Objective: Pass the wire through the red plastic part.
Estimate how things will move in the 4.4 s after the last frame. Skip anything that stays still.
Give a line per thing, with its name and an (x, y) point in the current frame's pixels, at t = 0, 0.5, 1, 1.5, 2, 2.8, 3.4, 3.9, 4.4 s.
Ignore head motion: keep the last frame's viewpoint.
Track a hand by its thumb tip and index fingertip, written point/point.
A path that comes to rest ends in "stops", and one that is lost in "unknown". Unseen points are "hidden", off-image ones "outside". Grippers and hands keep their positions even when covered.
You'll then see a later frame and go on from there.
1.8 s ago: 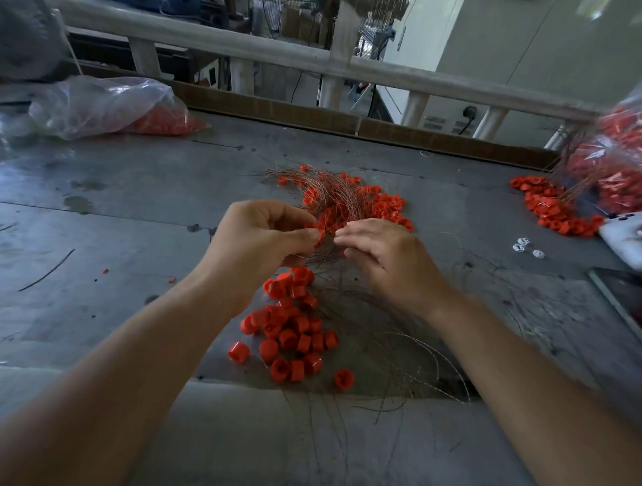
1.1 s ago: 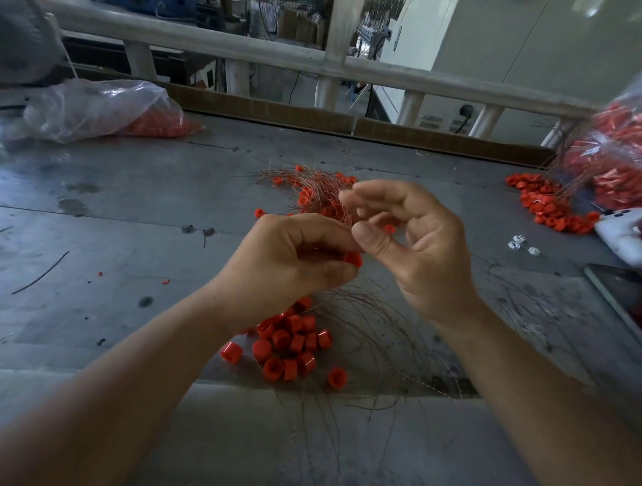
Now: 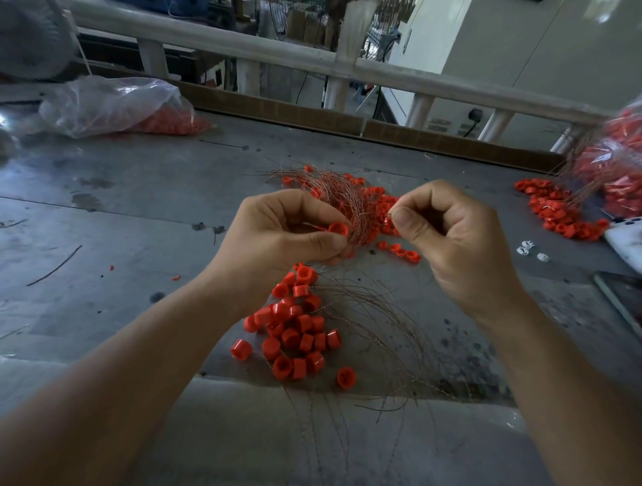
red plastic cap: (339, 230) (347, 229) (349, 226) (356, 226) (357, 227) (352, 226) (345, 220) (347, 231) (349, 233)
thin twisted wire: (371, 220) (361, 232) (363, 230) (368, 230) (370, 230) (371, 230) (401, 209) hidden hidden
left hand: (353, 253)/(347, 235) (354, 255)/(360, 223) (348, 247)/(358, 216) (347, 243)/(369, 207) (346, 243)/(365, 206) (340, 243)/(367, 220) (333, 236)/(359, 218) (337, 243)/(361, 231) (338, 248)/(364, 234)
right hand: (383, 209)/(389, 217) (357, 227)/(359, 238) (360, 225)/(364, 236) (362, 229)/(365, 240) (362, 226)/(367, 239) (367, 234)/(375, 225) (424, 185)/(430, 206) (396, 239)/(389, 227) (422, 204)/(414, 202)

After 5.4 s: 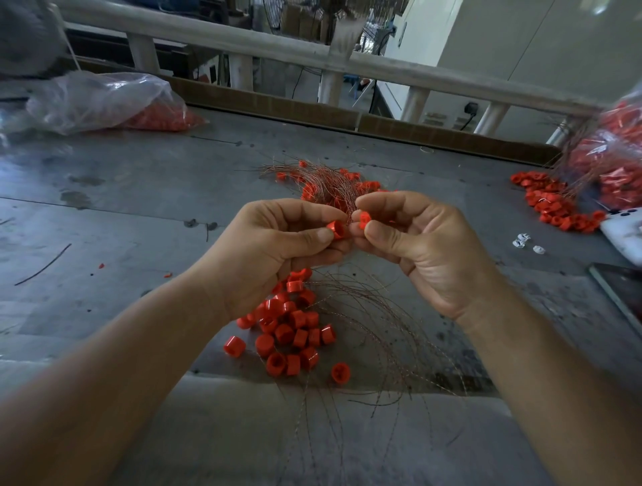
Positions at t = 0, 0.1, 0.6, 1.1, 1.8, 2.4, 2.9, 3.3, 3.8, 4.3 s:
red plastic cap: (336, 229) (337, 230) (336, 233) (338, 240) (343, 246) (352, 257) (348, 257) (337, 244) (324, 227) hidden
small red plastic insert: (364, 218) (364, 220) (349, 230) (343, 240) hidden hidden hidden hidden hidden hidden
thin twisted wire: hidden hidden hidden hidden hidden hidden hidden hidden (347, 230) (330, 242)
left hand: (330, 244)/(350, 227) (330, 244)/(351, 227) (334, 248)/(347, 226) (335, 252)/(357, 236) (340, 258)/(361, 245) (345, 263)/(358, 240) (375, 276)/(379, 200) (365, 261)/(372, 207) (324, 219)/(346, 186) (303, 239)/(304, 224)
right hand: (368, 233)/(358, 204) (365, 234)/(353, 207) (341, 246)/(340, 216) (335, 253)/(335, 223) (333, 254)/(337, 220) (331, 266)/(330, 253) (342, 264)/(333, 260) (327, 263)/(336, 254) (339, 243)/(331, 219) (347, 244)/(345, 246)

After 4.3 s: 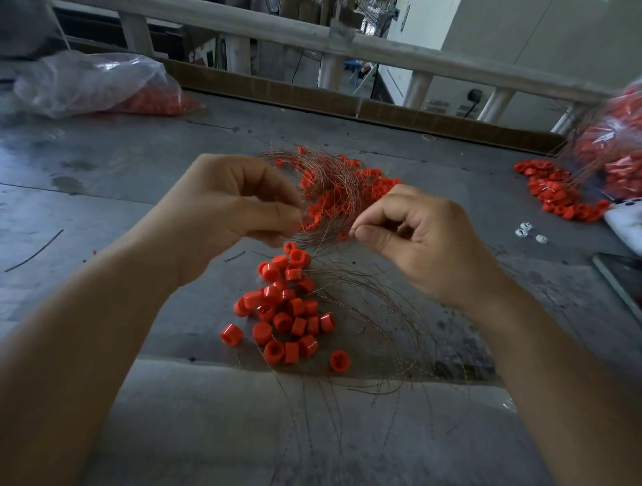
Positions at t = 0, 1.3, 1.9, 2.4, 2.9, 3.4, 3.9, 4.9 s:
thin twisted wire: (329, 228) (335, 268) hidden hidden hidden hidden hidden hidden
left hand: (302, 225)/(303, 209) (275, 227)/(279, 226) (276, 177)/(302, 164) (286, 181)/(304, 145) (275, 175)/(291, 150) (243, 190)/(259, 171) (246, 199)/(258, 182) (267, 205)/(270, 197)
right hand: (347, 231)/(344, 233) (342, 265)/(350, 270) (345, 253)/(353, 261) (342, 255)/(350, 261) (345, 252)/(353, 259) (350, 251)/(359, 260) (348, 252)/(356, 259) (325, 208)/(314, 192)

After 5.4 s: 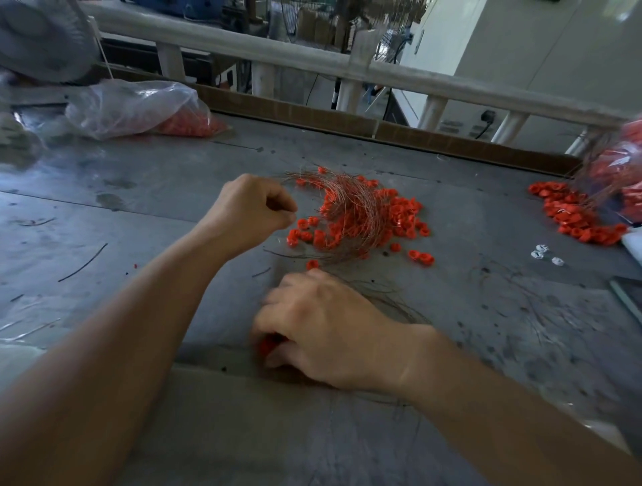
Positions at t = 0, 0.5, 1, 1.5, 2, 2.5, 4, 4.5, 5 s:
red plastic cap: (268, 347) (356, 223) (347, 250) (323, 286) hidden hidden hidden hidden hidden
bundle of thin copper wires: (356, 198) (356, 198) (356, 198) (356, 198) (356, 198) (354, 197) (398, 193) (398, 199) (389, 199)
left hand: (293, 214)/(298, 209) (347, 242)/(355, 220) (356, 275)/(364, 252) (333, 323)/(322, 295) (296, 218)/(301, 221) (325, 232)/(338, 189) (299, 222)/(337, 189) (309, 232)/(303, 205) (312, 236)/(318, 220)
right hand: (250, 341)/(234, 325) (354, 227)/(354, 218) (348, 268)/(350, 239) (350, 302)/(358, 294) (376, 225)/(380, 229) (358, 194)/(351, 159) (406, 205)/(411, 189) (398, 209)/(412, 195) (389, 207)/(404, 190)

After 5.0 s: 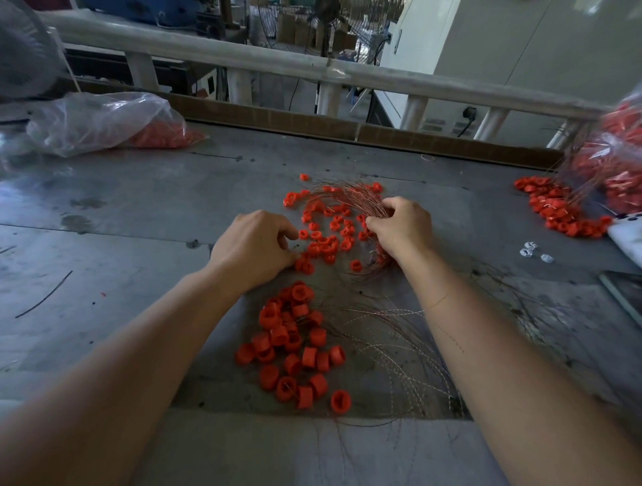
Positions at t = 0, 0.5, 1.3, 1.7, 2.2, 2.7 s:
bundle of thin copper wires: (368, 204) (359, 211) stops
left hand: (291, 247)/(296, 229) (289, 245)/(293, 228) (294, 245)/(291, 227) (293, 245)/(290, 227) (311, 260)/(319, 238) (313, 252)/(319, 233)
right hand: (370, 212)/(384, 193) (356, 196)/(356, 190) (404, 267)/(405, 246) (419, 223)/(412, 210) (396, 229)/(392, 218) (393, 211)/(377, 204)

